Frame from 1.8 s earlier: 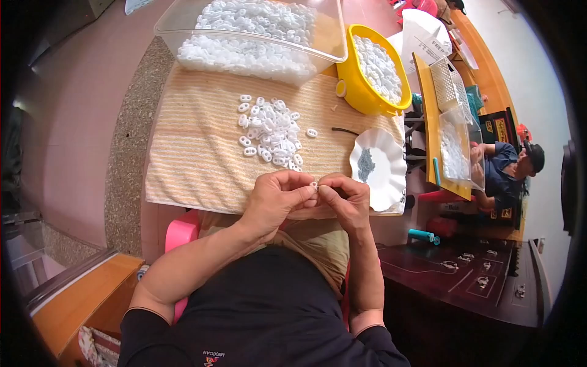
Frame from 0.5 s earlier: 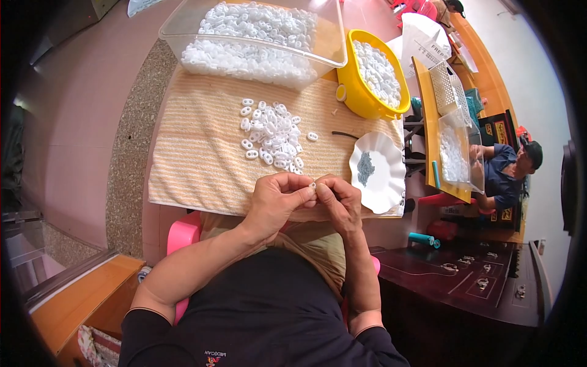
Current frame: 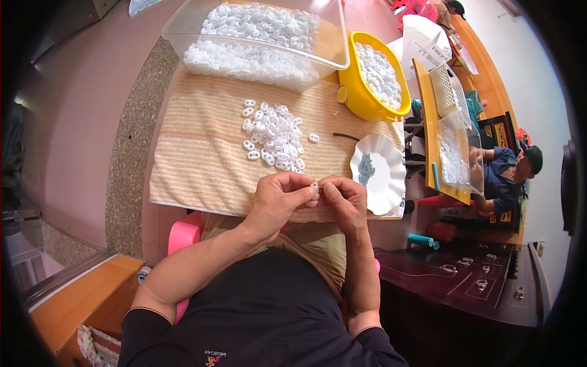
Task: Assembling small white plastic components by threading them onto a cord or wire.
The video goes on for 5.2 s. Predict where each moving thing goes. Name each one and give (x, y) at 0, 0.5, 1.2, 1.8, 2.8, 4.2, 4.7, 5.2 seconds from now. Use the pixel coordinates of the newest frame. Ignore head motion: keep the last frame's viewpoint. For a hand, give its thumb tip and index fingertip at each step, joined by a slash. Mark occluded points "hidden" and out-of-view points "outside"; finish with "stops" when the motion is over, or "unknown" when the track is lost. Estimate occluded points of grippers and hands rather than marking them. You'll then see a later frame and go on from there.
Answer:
white oval two-hole shell: (314, 138) (314, 138) (325, 141) hidden (322, 178) (316, 180) stops
right hand: (326, 186)/(320, 186) (327, 184)/(323, 186) (315, 141)/(319, 135) (321, 165)/(322, 156) (321, 187)/(319, 170) (315, 189)/(315, 175) stops

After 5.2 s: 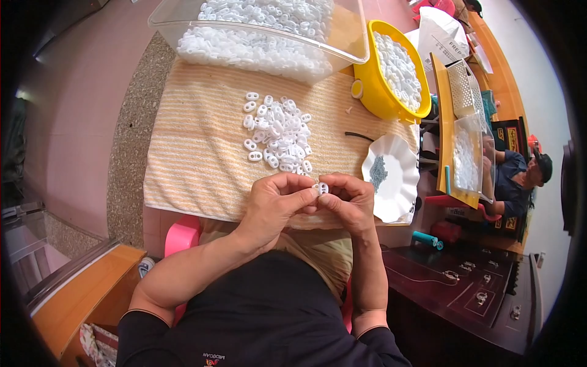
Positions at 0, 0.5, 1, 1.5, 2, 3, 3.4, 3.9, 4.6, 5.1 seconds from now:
small white plastic insert: (317, 188) (321, 189) (325, 197) (325, 204) (346, 180) hidden hidden hidden hidden hidden
white oval two-hole shell: (324, 189) (328, 190) (328, 198) (327, 204) (348, 180) hidden hidden hidden hidden hidden
left hand: (314, 190)/(314, 186) (318, 192)/(317, 188) (322, 198)/(321, 199) (322, 206)/(319, 207) (320, 193)/(323, 192) (339, 221)/(336, 222) (339, 226)/(337, 225) (338, 219)/(335, 220) (320, 192)/(322, 190) (317, 193)/(319, 194)
right hand: (320, 197)/(320, 179) (327, 197)/(324, 179) (322, 205)/(323, 189) (320, 213)/(324, 195) (345, 180)/(349, 174) (325, 159)/(325, 148) (314, 156)/(314, 143) (318, 159)/(325, 154) (329, 191)/(325, 180) (324, 201)/(326, 187)

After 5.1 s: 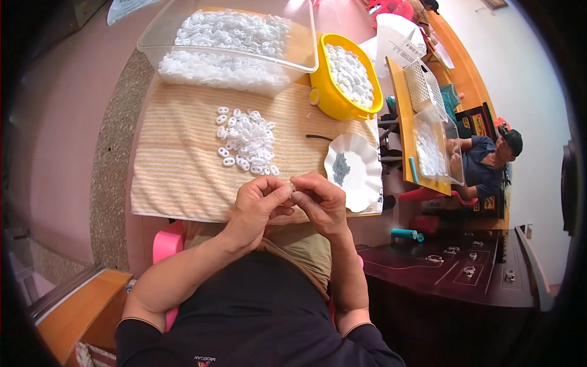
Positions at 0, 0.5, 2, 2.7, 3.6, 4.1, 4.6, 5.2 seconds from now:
small white plastic insert: (293, 187) (293, 187) (300, 198) stops
left hand: (286, 187)/(288, 189) (286, 187)/(287, 187) (296, 199)/(297, 196) stops
right hand: (293, 196)/(293, 182) (294, 195)/(295, 185) (352, 173)/(351, 167) (354, 172)/(354, 169) (308, 198)/(304, 194) (307, 196)/(303, 192) (306, 196)/(301, 193) (301, 202)/(300, 199)

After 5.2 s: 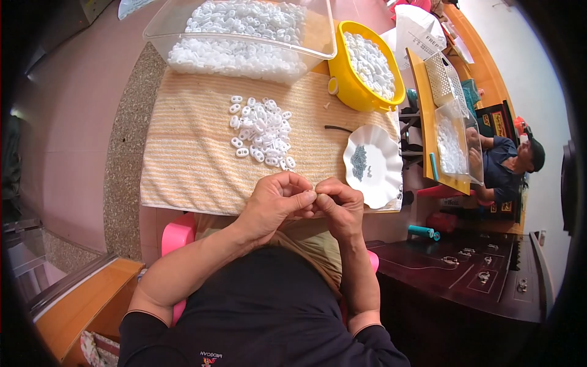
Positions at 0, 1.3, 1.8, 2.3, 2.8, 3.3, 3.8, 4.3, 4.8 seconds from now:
right hand: (318, 197)/(317, 193) (321, 198)/(314, 200) (321, 198)/(316, 196) (375, 175)/(375, 174) (359, 186)/(358, 180) (321, 203)/(318, 196) (324, 195)/(321, 191) stops

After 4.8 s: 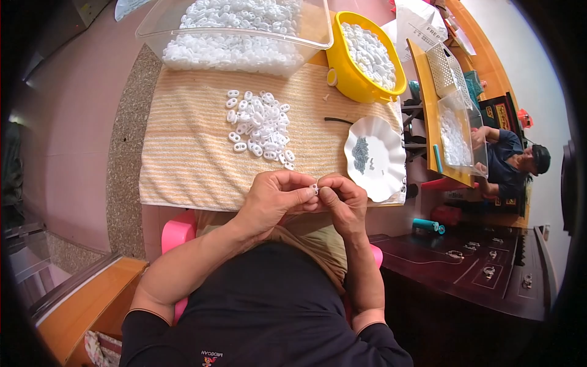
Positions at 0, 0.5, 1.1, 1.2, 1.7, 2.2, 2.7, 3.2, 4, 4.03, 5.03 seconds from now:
small white plastic insert: (315, 189) (315, 190) (316, 191) (315, 191) (313, 187) (313, 187) (313, 186) (301, 170) (295, 163) stops
white oval two-hole shell: (289, 166) (289, 166) (289, 166) (289, 166) (289, 166) (289, 166) (289, 166) (296, 163) (307, 159) (308, 159) (309, 165)
tiny metal spring: (320, 189) (320, 190) (319, 190) (319, 190) (318, 188) (317, 186) (319, 186) (306, 169) hidden hidden hidden
left hand: (310, 189)/(314, 183) (311, 191)/(315, 184) (312, 192)/(316, 185) (312, 193)/(316, 186) (311, 189)/(314, 184) (310, 188)/(312, 183) (309, 188)/(311, 183) (297, 171)/(301, 165) (290, 163)/(292, 158) (290, 164)/(292, 158) (293, 167)/(294, 161)
right hand: (323, 188)/(319, 186) (322, 189)/(320, 188) (323, 189)/(319, 189) (322, 190)/(318, 190) (320, 187)/(316, 185) (321, 188)/(318, 182) (323, 188)/(320, 182) (307, 164)/(305, 155) (312, 162)/(309, 151) (312, 163)/(309, 152) (316, 166)/(312, 153)

